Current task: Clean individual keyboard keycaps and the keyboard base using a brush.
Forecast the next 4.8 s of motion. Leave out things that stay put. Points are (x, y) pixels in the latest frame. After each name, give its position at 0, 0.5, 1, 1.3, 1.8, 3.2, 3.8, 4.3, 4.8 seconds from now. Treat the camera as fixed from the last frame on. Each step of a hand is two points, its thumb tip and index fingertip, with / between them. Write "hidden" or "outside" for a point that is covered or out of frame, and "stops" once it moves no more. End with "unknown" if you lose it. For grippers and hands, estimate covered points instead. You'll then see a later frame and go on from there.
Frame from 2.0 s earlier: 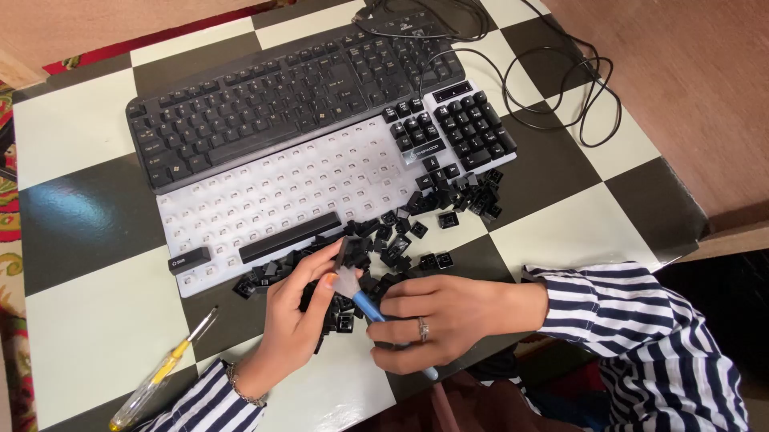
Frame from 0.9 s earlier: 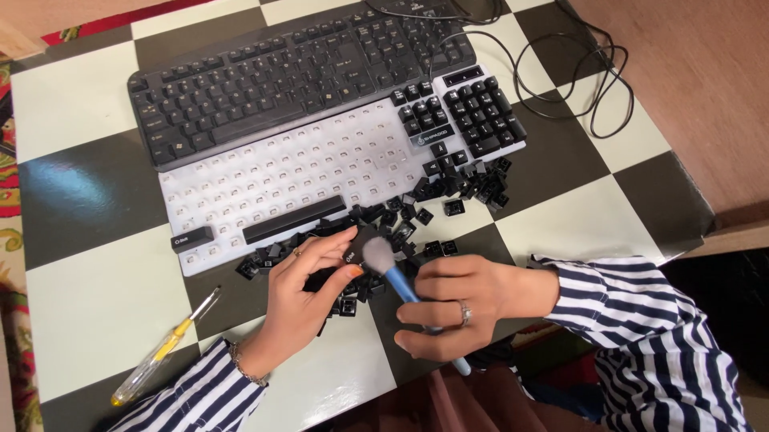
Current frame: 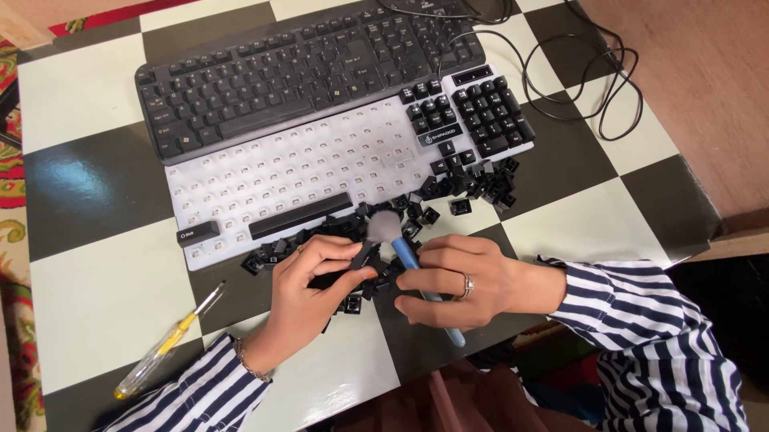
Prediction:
blue-handled makeup brush: (413, 269) (393, 296) (404, 284) (402, 287) (396, 289) (412, 284) (396, 301) stops
left hand: (366, 272)/(358, 247) (364, 277)/(360, 244) (362, 279)/(356, 239) (355, 286)/(354, 240) (353, 280)/(347, 236) (340, 256)/(358, 242) stops
right hand: (408, 302)/(401, 299) (406, 341)/(394, 334) (409, 334)/(398, 319) (407, 336)/(397, 319) (405, 334)/(394, 323) (404, 323)/(399, 315) (398, 337)/(397, 331) (396, 350)/(400, 333) (397, 356)/(402, 336)

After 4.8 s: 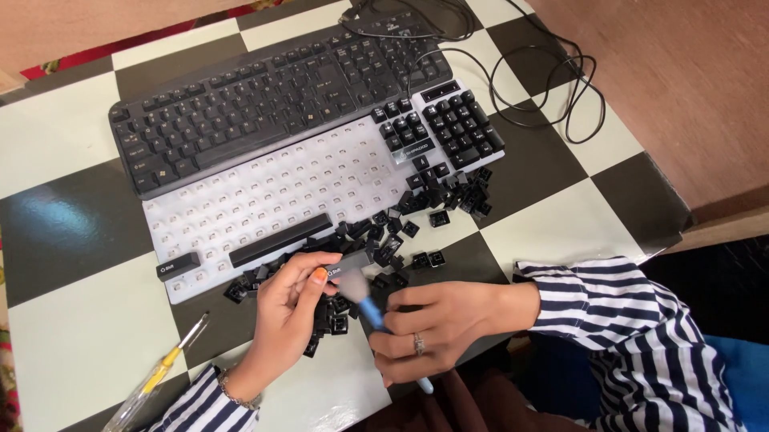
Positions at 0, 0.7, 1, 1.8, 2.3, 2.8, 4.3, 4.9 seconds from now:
blue-handled makeup brush: (379, 323) (393, 296) (370, 311) (399, 295) (381, 312) (384, 306) (410, 249) (395, 293)
long black Shift keycap: (345, 265) (340, 260) (341, 256) (352, 265) (350, 260) (353, 260) (358, 274) (348, 257)
left hand: (322, 273)/(335, 259) (315, 269)/(332, 255) (314, 267)/(329, 249) (339, 286)/(340, 260) (341, 287)/(337, 255) (341, 289)/(338, 252) (351, 298)/(351, 258) (342, 285)/(331, 243)
right hand: (380, 373)/(384, 353) (375, 354)/(385, 327) (374, 371)/(377, 340) (386, 360)/(395, 327) (386, 376)/(388, 340) (388, 374)/(389, 336) (376, 268)/(377, 246) (395, 312)/(380, 325)

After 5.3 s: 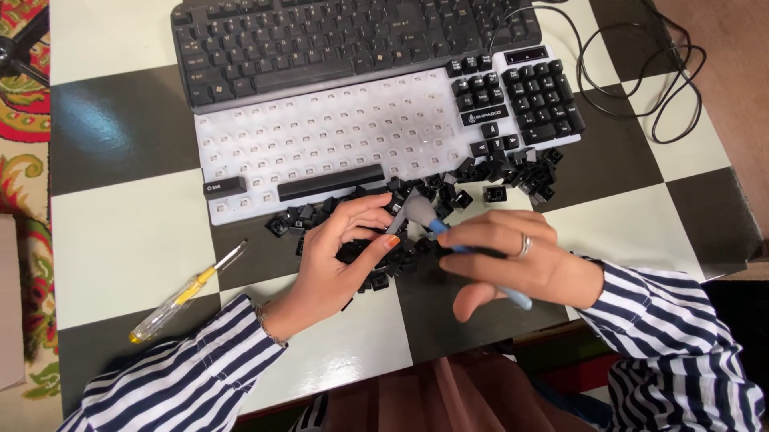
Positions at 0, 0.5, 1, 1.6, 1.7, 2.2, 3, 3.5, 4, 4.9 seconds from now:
blue-handled makeup brush: (459, 246) (456, 229) (454, 225) (434, 259) (411, 273) (409, 262) (452, 234) (443, 245) (434, 257) (447, 252)
long black Shift keycap: (402, 215) (397, 216) (388, 215) (389, 218) (399, 210) (399, 207) (392, 210) (393, 204) (396, 206) (387, 211)
left hand: (391, 240)/(388, 196) (383, 234)/(385, 200) (375, 228)/(376, 200) (376, 229)/(375, 202) (375, 233)/(378, 202) (375, 233)/(379, 202) (367, 222)/(370, 196) (370, 221)/(382, 210) (369, 219)/(380, 206) (364, 218)/(374, 202)
right hand: (457, 318)/(450, 260) (445, 284)/(456, 245) (436, 273)/(450, 240) (423, 312)/(436, 274) (415, 327)/(419, 293) (412, 318)/(414, 290) (429, 282)/(450, 248) (427, 297)/(448, 264) (427, 310)/(437, 279) (430, 288)/(446, 270)

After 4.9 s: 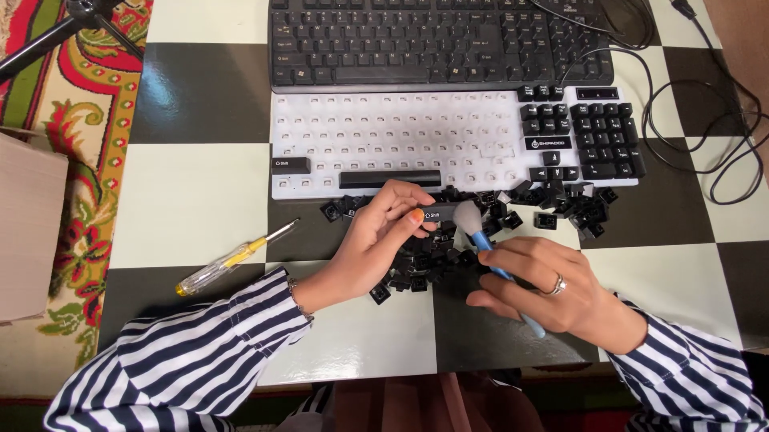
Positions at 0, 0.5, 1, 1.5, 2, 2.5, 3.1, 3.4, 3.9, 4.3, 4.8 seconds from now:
blue-handled makeup brush: (494, 263) (495, 262) (510, 245) (515, 247) (517, 272) (546, 255) (500, 273) (521, 282) (515, 308) (514, 259) (519, 297)
long black Shift keycap: (440, 214) (440, 210) (450, 230) (449, 238) (448, 236) (452, 234) (439, 234) stops
left hand: (417, 216)/(427, 203) (415, 211)/(426, 195) (424, 226)/(436, 213) (437, 248)/(448, 226) (439, 248)/(449, 211) (434, 242)/(444, 200) (434, 247)/(444, 202) (433, 246)/(440, 208) (432, 247)/(436, 216) (433, 250)/(437, 228) (436, 257)/(431, 234)
right hand: (470, 295)/(491, 280) (470, 296)/(496, 280) (473, 246)/(477, 220) (475, 254)/(482, 233) (497, 273)/(514, 263) (545, 265)/(553, 243) (504, 296)/(506, 282) (517, 296)/(526, 292) (497, 303)/(503, 294) (471, 263)/(474, 233) (497, 323)/(497, 272)

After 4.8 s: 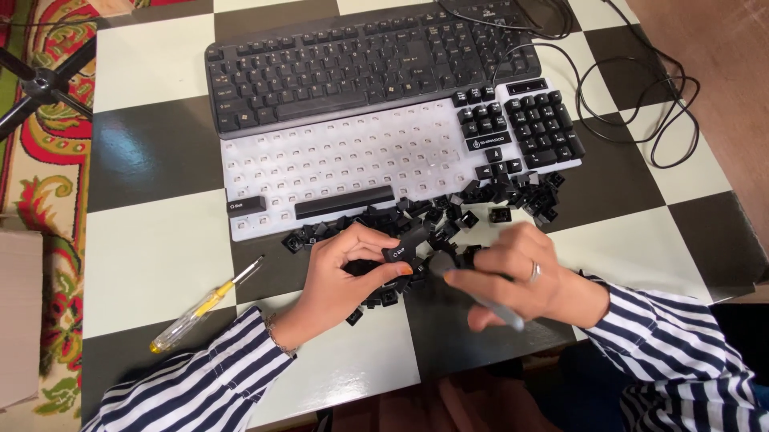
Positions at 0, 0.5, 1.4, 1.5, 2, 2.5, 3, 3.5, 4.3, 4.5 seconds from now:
blue-handled makeup brush: (478, 294) (439, 295) (424, 288) (453, 265) (456, 271) (431, 307) (435, 283) (488, 228) (497, 155) (498, 153)
long black Shift keycap: (406, 246) (406, 232) (404, 225) (403, 228) (401, 223) (401, 227) (412, 223) (405, 228) (440, 164) (444, 165)
left hand: (402, 268)/(393, 246) (384, 247)/(386, 237) (378, 239)/(384, 229) (378, 239)/(384, 229) (374, 240)/(382, 230) (379, 242)/(391, 222) (385, 248)/(395, 228) (386, 246)/(390, 218) (420, 165)/(421, 136) (421, 209)/(414, 160)
right hand: (462, 323)/(453, 274) (428, 318)/(436, 310) (429, 298)/(412, 312) (435, 281)/(424, 287) (438, 294)/(429, 297) (433, 315)/(420, 333) (433, 304)/(422, 303) (469, 249)/(462, 236) (455, 176)/(452, 151) (458, 174)/(455, 152)

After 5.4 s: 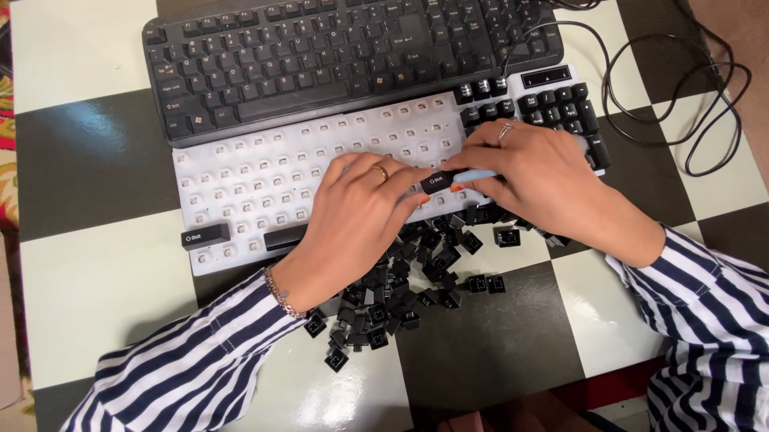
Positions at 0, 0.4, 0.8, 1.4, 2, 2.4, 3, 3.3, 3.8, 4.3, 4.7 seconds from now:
blue-handled makeup brush: (511, 167) (511, 172) (512, 170) (517, 168) (505, 170) (514, 170) (512, 174) (523, 166) (520, 173) (533, 182) (518, 254)
left hand: (421, 200)/(424, 173) (425, 194)/(422, 173) (427, 193)/(418, 177) (427, 189)/(421, 169) (426, 193)/(419, 175) (419, 195)/(420, 185) (432, 197)/(421, 185) (421, 198)/(424, 179) (422, 198)/(420, 191) (402, 205)/(427, 191) (389, 332)/(374, 287)
right hand: (475, 186)/(451, 161) (468, 188)/(451, 162) (473, 183)/(453, 161) (468, 185)/(455, 160) (470, 190)/(451, 169) (491, 185)/(454, 173) (484, 189)/(455, 170) (481, 176)/(457, 155) (475, 188)/(465, 171) (512, 186)/(469, 155) (493, 277)/(455, 256)

